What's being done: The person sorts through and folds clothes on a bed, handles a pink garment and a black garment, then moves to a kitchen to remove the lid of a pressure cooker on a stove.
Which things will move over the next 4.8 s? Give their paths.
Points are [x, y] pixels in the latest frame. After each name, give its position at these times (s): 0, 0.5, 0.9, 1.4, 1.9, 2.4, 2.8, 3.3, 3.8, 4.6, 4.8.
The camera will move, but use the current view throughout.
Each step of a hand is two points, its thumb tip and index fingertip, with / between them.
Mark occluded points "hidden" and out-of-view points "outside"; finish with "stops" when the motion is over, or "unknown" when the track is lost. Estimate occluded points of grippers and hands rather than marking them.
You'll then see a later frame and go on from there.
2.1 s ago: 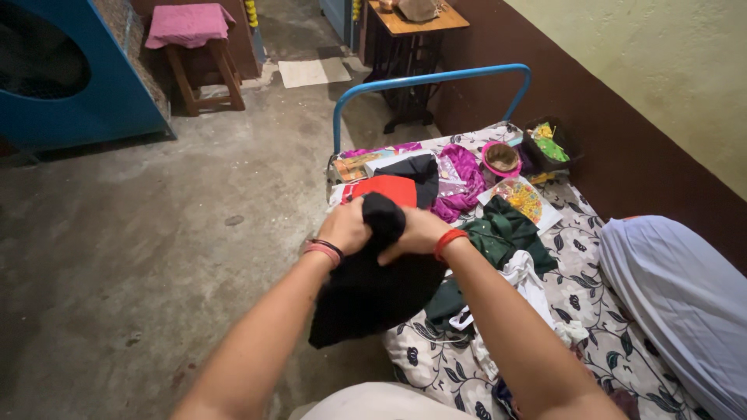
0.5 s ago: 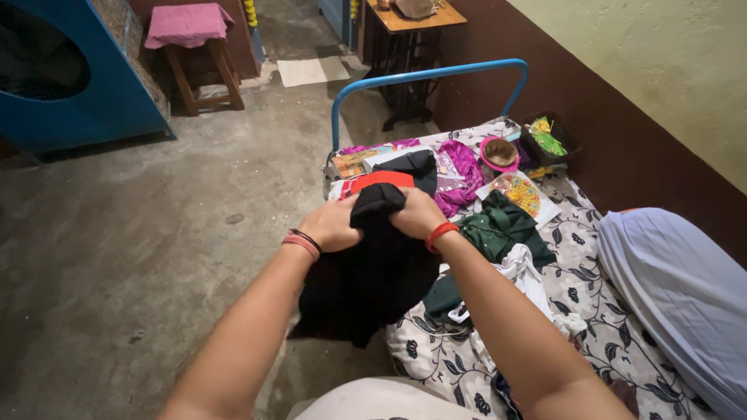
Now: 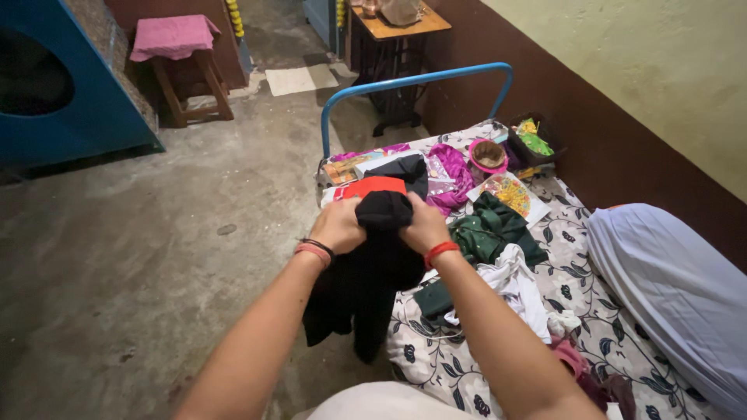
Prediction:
black shorts: [366, 271] [375, 278] [409, 321] [510, 372] [540, 403] [490, 381] [427, 362] [335, 333] [349, 310] [408, 306] [400, 309]
left hand: [363, 222]/[366, 213] [367, 225]/[366, 217] [425, 265]/[421, 246] [562, 320]/[547, 284] [540, 330]/[551, 315] [480, 317]/[487, 296] [417, 300]/[422, 295] [348, 290]/[344, 280] [353, 271]/[360, 263] [404, 257]/[403, 247] [399, 260]/[396, 251]
right hand: [400, 219]/[400, 202] [403, 242]/[403, 213] [460, 267]/[445, 254] [561, 330]/[564, 309] [582, 383]/[589, 345] [508, 363]/[501, 324] [447, 329]/[451, 316] [364, 292]/[375, 267] [373, 267]/[379, 251] [408, 272]/[411, 249] [408, 270]/[410, 260]

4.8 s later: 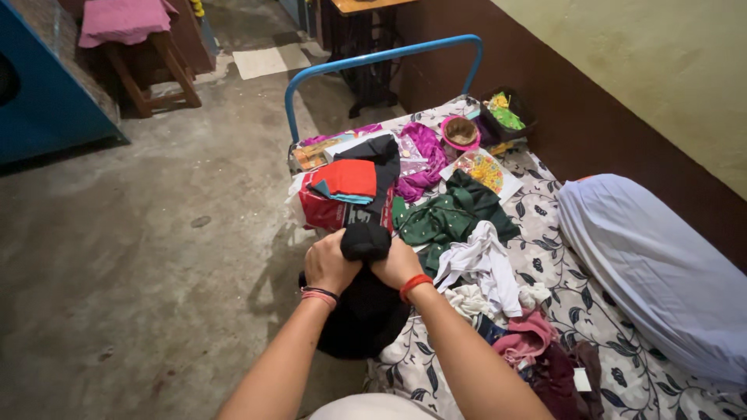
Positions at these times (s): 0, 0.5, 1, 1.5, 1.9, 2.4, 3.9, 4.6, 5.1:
black shorts: [362, 296] [346, 313] [341, 307] [322, 304] [340, 320] [341, 323] [357, 272] [387, 252] [347, 260]
left hand: [356, 247]/[353, 238] [335, 257]/[332, 249] [342, 256]/[340, 246] [319, 254]/[321, 241] [332, 274]/[331, 247] [340, 254]/[341, 246] [342, 243]/[330, 213] [230, 184]/[232, 172] [197, 173]/[196, 180]
right hand: [371, 256]/[373, 246] [350, 259]/[350, 238] [367, 264]/[368, 247] [326, 270]/[333, 238] [363, 259]/[365, 251] [357, 279]/[356, 252] [389, 252]/[372, 238] [449, 204]/[436, 218] [444, 185]/[431, 192]

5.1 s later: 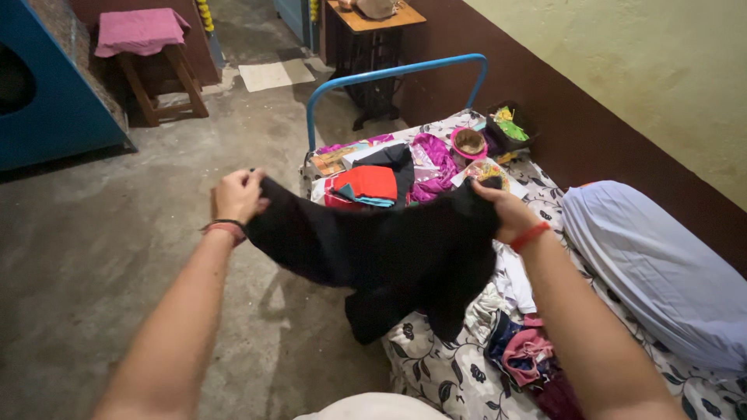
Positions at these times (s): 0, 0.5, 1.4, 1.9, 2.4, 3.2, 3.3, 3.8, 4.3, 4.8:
black shorts: [391, 251] [354, 226] [318, 263] [342, 289] [370, 278] [449, 260] [457, 261] [455, 251] [446, 251] [448, 254]
left hand: [253, 169]/[249, 177] [394, 296]/[373, 256] [331, 186]/[346, 181] [317, 223]/[323, 207] [362, 219]/[361, 203] [452, 206]/[453, 205] [471, 233]/[453, 203] [447, 198]/[450, 185] [418, 196]/[417, 190] [448, 215]/[431, 193]
right hand: [480, 182]/[467, 189] [422, 140]/[392, 141] [356, 232]/[349, 215] [378, 233]/[358, 207] [403, 220]/[393, 212] [491, 223]/[494, 215] [502, 214]/[498, 217] [492, 244]/[485, 214] [481, 221]/[464, 202] [481, 205]/[469, 200]

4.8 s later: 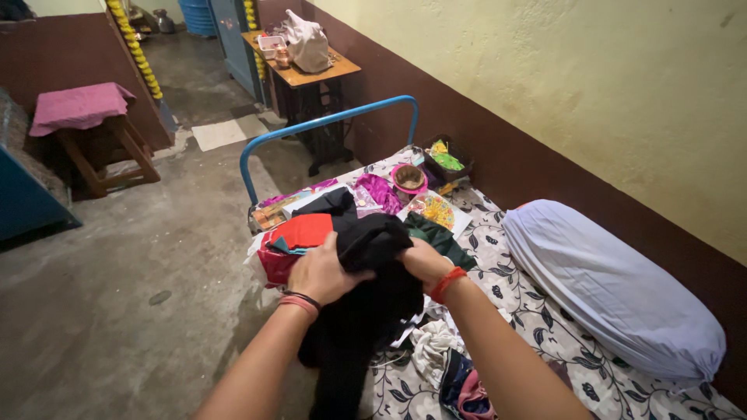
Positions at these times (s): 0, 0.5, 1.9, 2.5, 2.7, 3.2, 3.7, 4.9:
black shorts: [360, 306] [356, 317] [366, 327] [358, 331] [351, 336] [347, 333] [294, 339] [257, 348]
left hand: [351, 265]/[336, 243] [336, 269]/[340, 258] [354, 286]/[351, 282] [351, 286]/[348, 284] [345, 289]/[338, 278] [342, 281]/[339, 268] [291, 279]/[286, 276] [247, 299]/[244, 294]
right hand: [388, 248]/[378, 244] [379, 295]/[380, 284] [374, 297]/[376, 276] [363, 302]/[364, 279] [362, 293]/[366, 275] [368, 295]/[371, 284] [313, 294]/[315, 268] [261, 323]/[259, 290]

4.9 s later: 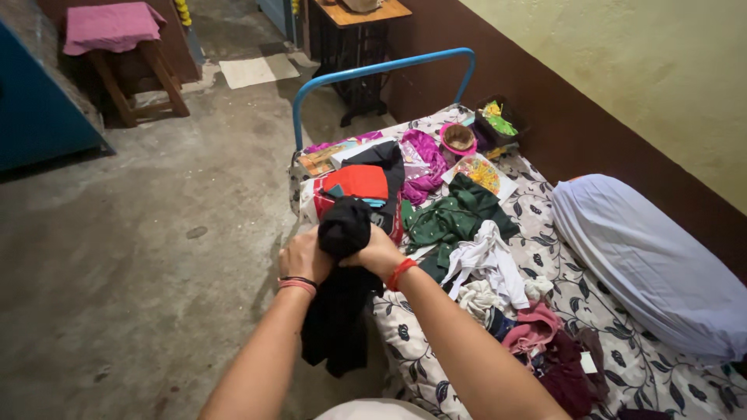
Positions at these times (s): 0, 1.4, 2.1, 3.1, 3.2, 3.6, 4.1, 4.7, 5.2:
black shorts: [341, 286] [384, 266] [364, 253] [307, 286] [300, 285] [282, 281] [292, 280] [329, 264] [371, 255]
left hand: [334, 240]/[328, 235] [336, 214]/[330, 215] [247, 215]/[236, 208] [300, 217]/[307, 206] [299, 213]/[300, 202] [272, 227]/[261, 209] [266, 219]/[246, 207] [274, 261]/[270, 262] [307, 184]/[318, 179]
right hand: [344, 264]/[341, 233] [402, 215]/[387, 233] [422, 178]/[395, 195] [319, 255]/[324, 220] [310, 240]/[310, 207] [333, 230]/[323, 221] [318, 198]/[320, 201] [394, 194]/[387, 188] [485, 192]/[485, 207]

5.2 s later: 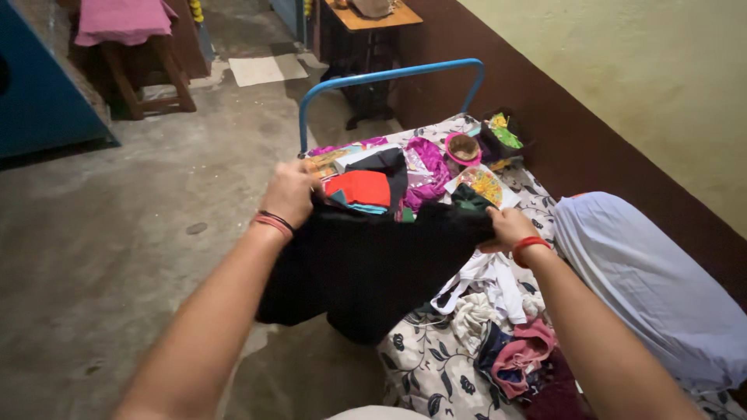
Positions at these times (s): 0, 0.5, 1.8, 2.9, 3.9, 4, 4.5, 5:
black shorts: [368, 266] [335, 227] [182, 263] [262, 242] [279, 232] [279, 227] [258, 194] [242, 211]
left hand: [307, 192]/[318, 188] [218, 182]/[228, 168] [41, 229]/[56, 208] [117, 166]/[109, 154] [263, 175]/[235, 118] [244, 180]/[208, 141] [246, 212]/[230, 193] [205, 238]/[211, 224]
right hand: [485, 208]/[484, 223] [454, 185]/[458, 170] [325, 168]/[307, 161] [355, 138]/[355, 134] [261, 132]/[259, 142] [262, 128]/[260, 135] [268, 103]/[256, 105] [271, 109]/[260, 102]

